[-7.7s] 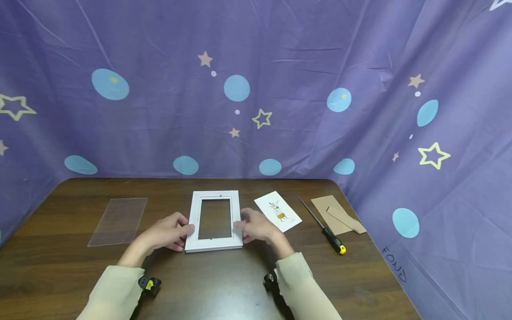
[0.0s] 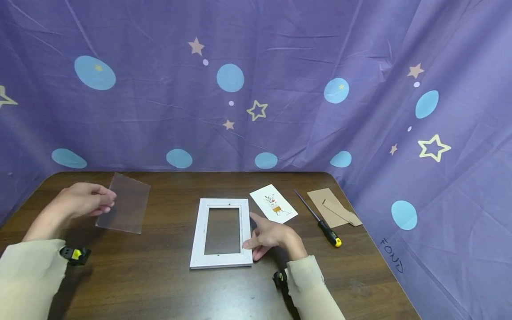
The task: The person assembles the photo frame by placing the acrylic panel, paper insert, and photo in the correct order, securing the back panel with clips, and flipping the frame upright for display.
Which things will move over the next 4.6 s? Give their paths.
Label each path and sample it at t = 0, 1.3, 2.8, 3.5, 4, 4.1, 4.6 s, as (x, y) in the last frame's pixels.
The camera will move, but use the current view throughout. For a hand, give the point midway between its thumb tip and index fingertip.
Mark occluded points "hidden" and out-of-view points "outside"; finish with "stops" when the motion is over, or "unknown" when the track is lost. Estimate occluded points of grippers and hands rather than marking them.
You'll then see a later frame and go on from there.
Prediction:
clear acrylic panel: hidden (210, 218) (222, 229) stops

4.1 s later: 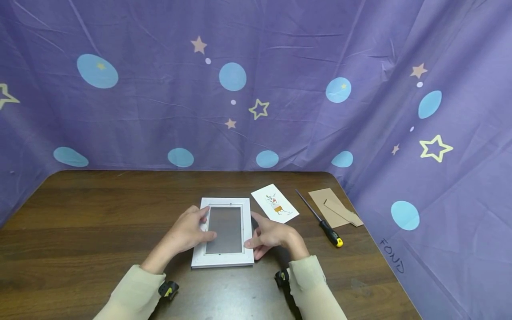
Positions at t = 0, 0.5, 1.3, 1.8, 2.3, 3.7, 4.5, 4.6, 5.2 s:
left hand: (206, 221) (207, 223) (206, 222) (206, 223) (203, 222) (194, 231) (193, 241) stops
right hand: (240, 227) (240, 227) (239, 228) (239, 228) (239, 228) (241, 228) (247, 219) (253, 213) (264, 204)

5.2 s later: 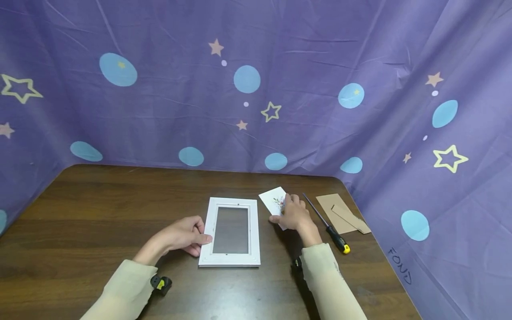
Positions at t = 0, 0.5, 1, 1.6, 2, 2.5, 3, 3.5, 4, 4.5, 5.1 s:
white photo card with deer drawing: (280, 207) (280, 208) (277, 209) (276, 209) (276, 209) (279, 203) (289, 210) (289, 214) (290, 209) (269, 206) (252, 208)
right hand: (272, 206) (271, 214) (269, 219) (268, 219) (271, 218) (277, 208) (285, 205) (291, 204) (289, 204) (271, 202) (255, 206)

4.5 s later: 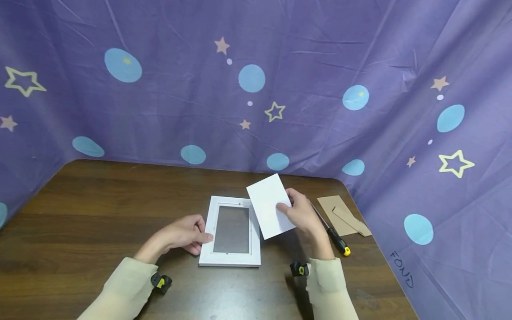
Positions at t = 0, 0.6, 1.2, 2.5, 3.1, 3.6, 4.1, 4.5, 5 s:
white photo card with deer drawing: (271, 206) (254, 208) (241, 218) (237, 224) (235, 227) stops
right hand: (272, 202) (257, 206) (245, 214) (244, 216) (243, 214) (242, 214) (243, 216) (242, 217) (239, 218)

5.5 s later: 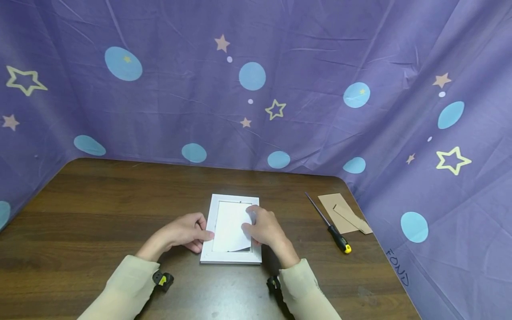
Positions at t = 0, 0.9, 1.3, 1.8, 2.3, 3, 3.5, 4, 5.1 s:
right hand: (240, 217) (240, 218) (240, 218) (240, 216) (253, 204) (292, 188) (325, 190) (338, 206) (343, 211)

